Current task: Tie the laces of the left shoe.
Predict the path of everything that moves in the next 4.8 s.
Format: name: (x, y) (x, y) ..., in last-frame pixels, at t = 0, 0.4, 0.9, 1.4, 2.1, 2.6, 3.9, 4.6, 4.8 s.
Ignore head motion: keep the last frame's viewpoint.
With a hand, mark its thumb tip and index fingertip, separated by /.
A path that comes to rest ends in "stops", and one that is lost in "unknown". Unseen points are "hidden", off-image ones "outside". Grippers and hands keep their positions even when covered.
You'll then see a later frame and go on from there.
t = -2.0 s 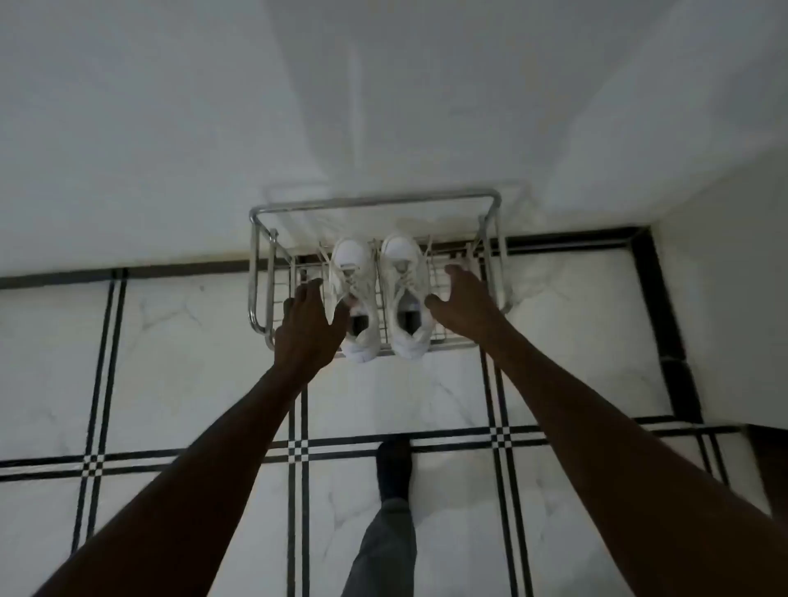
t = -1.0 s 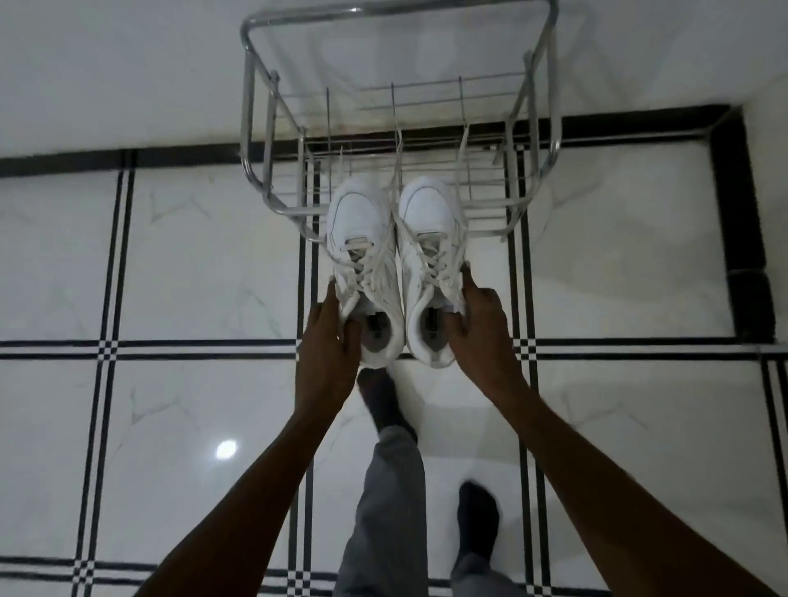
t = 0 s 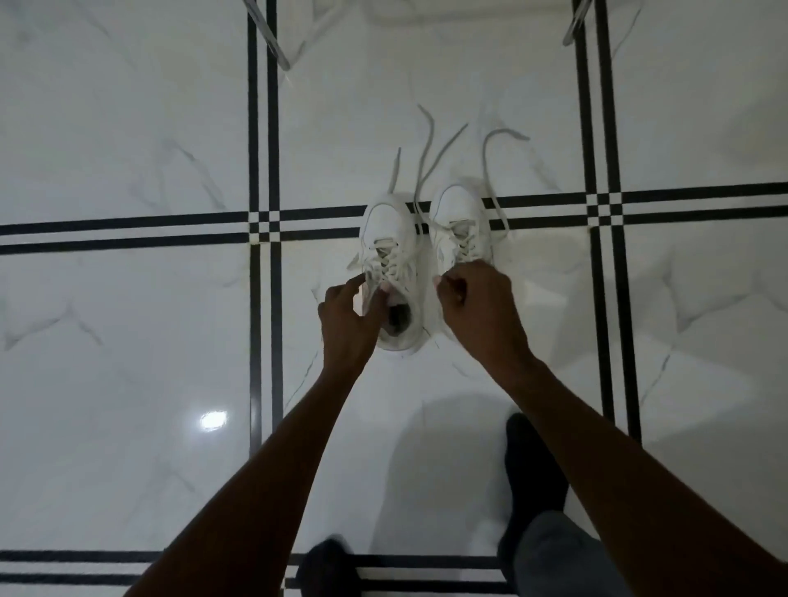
white left sneaker: (392, 271) (387, 277) (383, 287) (375, 304) (374, 309) (374, 303) (380, 294) (377, 300) (376, 304)
left hand: (389, 282)/(369, 272) (367, 275)/(365, 277) (351, 271)/(354, 277) (342, 262)/(361, 269) (348, 247)/(371, 253) (284, 244)/(297, 259) (339, 294)/(353, 280) (332, 273)/(353, 291) (330, 248)/(354, 266)
right hand: (445, 280)/(448, 291) (394, 268)/(395, 270) (402, 263)/(399, 258) (392, 248)/(385, 253) (375, 255)/(374, 246) (415, 229)/(422, 256) (412, 285)/(396, 287) (401, 268)/(410, 280) (398, 228)/(387, 245)

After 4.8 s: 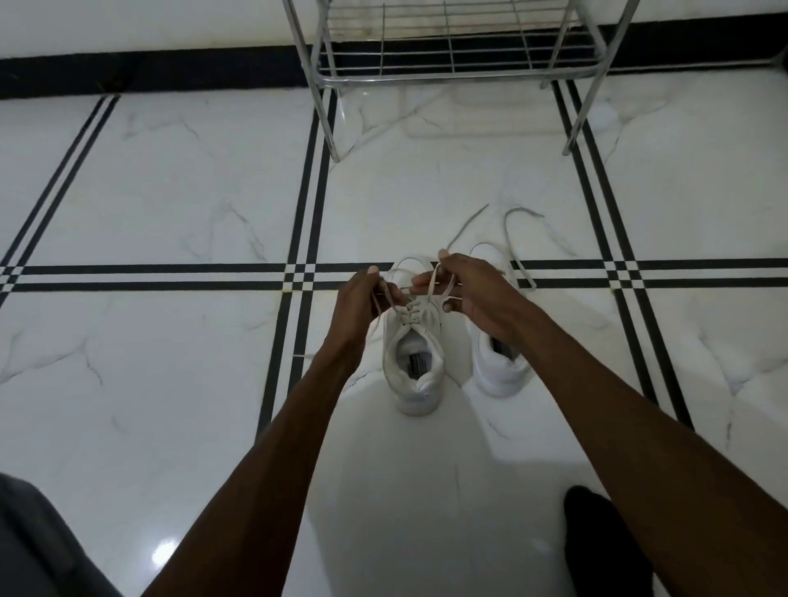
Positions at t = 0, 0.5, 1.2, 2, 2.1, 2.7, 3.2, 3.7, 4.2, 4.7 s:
left hand: (372, 273)/(393, 294) (390, 287)/(405, 269) (396, 291)/(378, 273) (389, 290)/(399, 288) (363, 302)/(379, 297) (347, 338)/(351, 326) (383, 315)/(375, 301) (394, 314)/(391, 318) (362, 338)/(374, 330) (372, 321)/(379, 325)
right hand: (440, 255)/(428, 273) (418, 282)/(428, 269) (411, 283)/(405, 284) (414, 292)/(422, 289) (445, 288)/(453, 288) (493, 310)/(482, 309) (416, 322)/(449, 317) (443, 297)/(435, 299) (450, 325)/(441, 324) (434, 325)/(438, 328)

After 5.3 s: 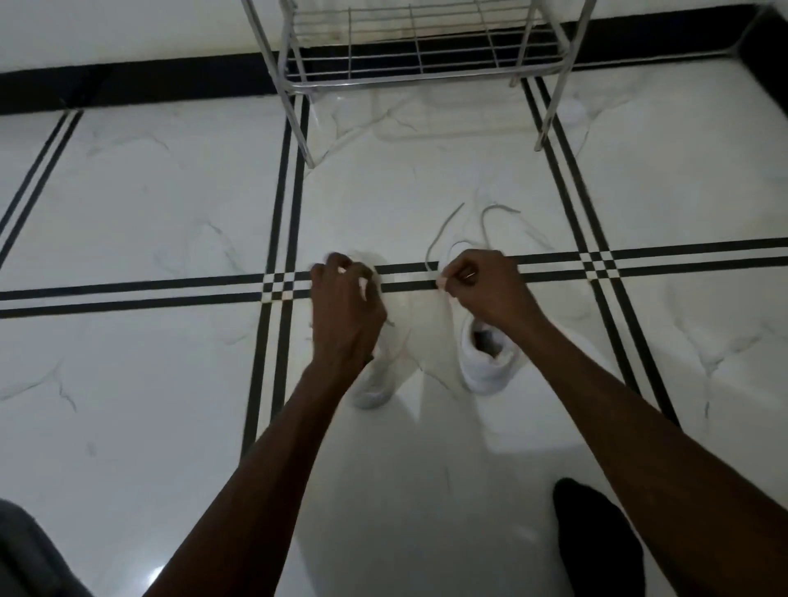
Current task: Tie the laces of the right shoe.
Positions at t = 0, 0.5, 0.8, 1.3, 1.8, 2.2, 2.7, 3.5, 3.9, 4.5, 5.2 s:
white right sneaker: (480, 319) (484, 314) (468, 324) (458, 331) (460, 330) (460, 330) (452, 328) (452, 328) (453, 329) (458, 332) (459, 333)
left hand: (369, 285)/(371, 286) (484, 306)/(473, 290) (463, 303)/(459, 310) (437, 296)/(439, 308) (444, 255)/(451, 285) (442, 268)/(443, 260) (359, 292)/(350, 292) (393, 330)/(409, 326) (397, 330)/(415, 317) (428, 255)/(442, 284) (447, 279)/(444, 266)
right hand: (443, 280)/(447, 280) (490, 299)/(491, 297) (469, 299)/(475, 301) (472, 294)/(472, 298) (444, 285)/(461, 301) (462, 276)/(468, 270) (495, 303)/(501, 314) (498, 318)/(489, 316) (495, 325)/(486, 325) (489, 246)/(472, 264) (452, 278)/(448, 277)

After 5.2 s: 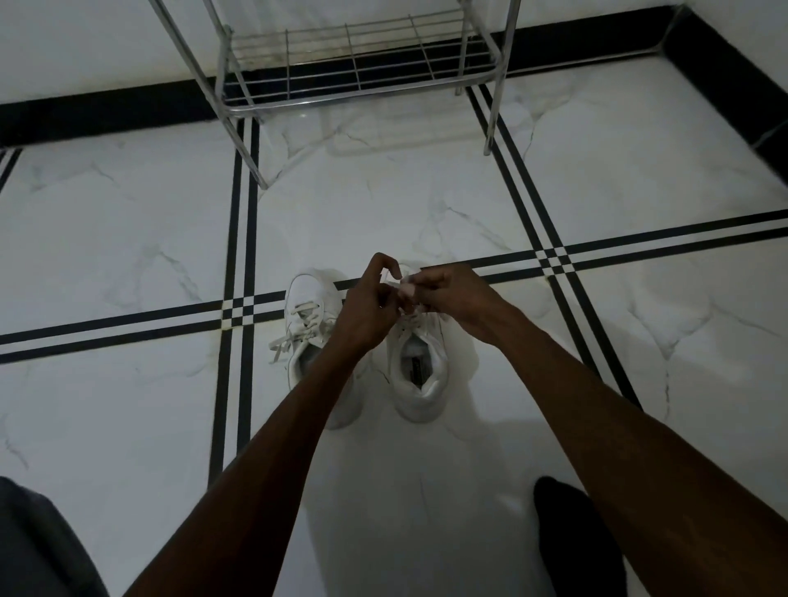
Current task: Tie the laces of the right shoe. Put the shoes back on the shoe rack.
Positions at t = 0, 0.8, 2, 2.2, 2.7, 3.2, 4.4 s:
white left sneaker: (318, 345) (318, 345) (318, 345) (322, 347) (318, 349) (318, 349) (347, 109)
white right sneaker: (416, 343) (415, 343) (417, 339) (410, 336) (401, 330) (402, 330) (440, 119)
left hand: (401, 290)/(396, 278) (395, 307)/(414, 290) (361, 313)/(351, 306) (318, 316)/(285, 319) (341, 327)/(302, 312) (339, 339)/(361, 332) (324, 162)/(317, 136)
right hand: (404, 289)/(402, 288) (419, 293)/(418, 288) (429, 360)/(448, 333) (419, 358)/(431, 339) (402, 333)/(427, 314) (448, 310)/(438, 315) (465, 139)/(465, 125)

